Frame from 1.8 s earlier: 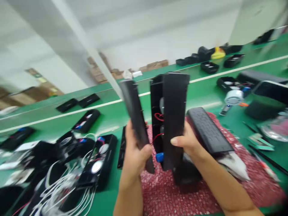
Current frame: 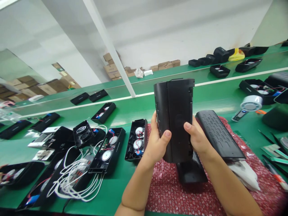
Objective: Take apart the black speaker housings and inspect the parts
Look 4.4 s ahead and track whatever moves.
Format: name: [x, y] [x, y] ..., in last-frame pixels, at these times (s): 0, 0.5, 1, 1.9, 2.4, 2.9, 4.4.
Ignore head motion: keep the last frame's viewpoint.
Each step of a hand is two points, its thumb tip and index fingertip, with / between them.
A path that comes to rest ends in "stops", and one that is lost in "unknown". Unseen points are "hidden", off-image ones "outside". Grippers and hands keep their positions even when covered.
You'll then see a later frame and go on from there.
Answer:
black speaker housing: [177, 120] [179, 120] [179, 121] [181, 114] [164, 93] [168, 101] hidden
black speaker housing: [191, 170] [191, 170] [191, 170] [191, 170] [191, 170] [191, 170] [177, 135]
black speaker cover: [162, 121] [161, 121] [160, 122] [164, 113] hidden hidden hidden
left hand: [168, 130]/[158, 109] [169, 131]/[160, 110] [168, 131]/[161, 111] [184, 135]/[167, 109] [171, 96]/[157, 86] [174, 97]/[162, 91] unknown

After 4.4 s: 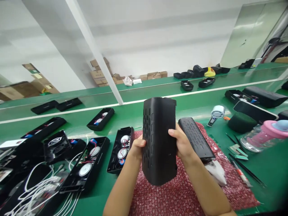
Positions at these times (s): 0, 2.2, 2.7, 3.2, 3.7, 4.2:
black speaker housing: [159, 141] [142, 181] [125, 191] [147, 151] [148, 151] [151, 148]

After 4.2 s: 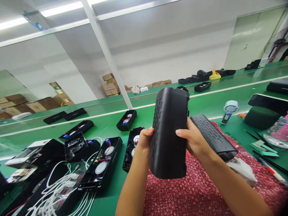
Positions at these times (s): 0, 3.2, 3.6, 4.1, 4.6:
black speaker housing: [215, 137] [170, 124] [167, 125] stops
left hand: [155, 130]/[167, 125] [157, 117]/[164, 117] [156, 118]/[163, 118] [150, 123]/[163, 121] [149, 121]/[162, 119]
right hand: [174, 131]/[173, 116] [177, 125]/[173, 110] [174, 128]/[172, 111] [168, 133]/[174, 110] [169, 133]/[173, 110]

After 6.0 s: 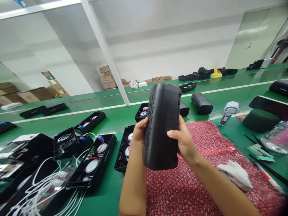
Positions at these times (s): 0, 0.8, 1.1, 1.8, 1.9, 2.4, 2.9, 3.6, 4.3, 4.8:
right hand: [166, 132]/[168, 112] [166, 132]/[168, 112] [166, 132]/[168, 113] [166, 132]/[168, 112] [166, 132]/[168, 112] [166, 132]/[168, 112] [166, 132]/[168, 113] [169, 136]/[170, 111] [173, 131]/[170, 113] [171, 130]/[169, 113]

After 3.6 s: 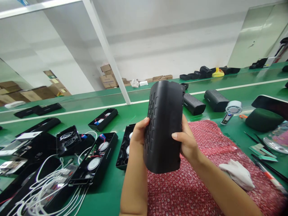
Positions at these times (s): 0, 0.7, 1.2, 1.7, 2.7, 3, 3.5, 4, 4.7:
right hand: [171, 134]/[172, 110] [175, 130]/[172, 112] [173, 129]/[171, 112] [171, 128]/[172, 110] [167, 132]/[169, 110] [160, 142]/[169, 110] [163, 134]/[170, 110] [165, 131]/[170, 109] [167, 129]/[169, 110]

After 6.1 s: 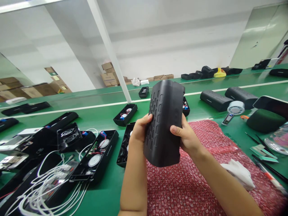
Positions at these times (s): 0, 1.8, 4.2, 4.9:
black speaker housing: [164, 123] [183, 135] stops
open speaker half with drivers: [126, 114] [133, 111] [157, 138] [157, 138]
left hand: [153, 116]/[161, 112] [130, 118]/[127, 118] [191, 130]/[185, 121] [189, 130]/[171, 116]
right hand: [168, 127]/[170, 110] [181, 126]/[184, 124] [182, 125]/[185, 121] [181, 124]/[183, 117]

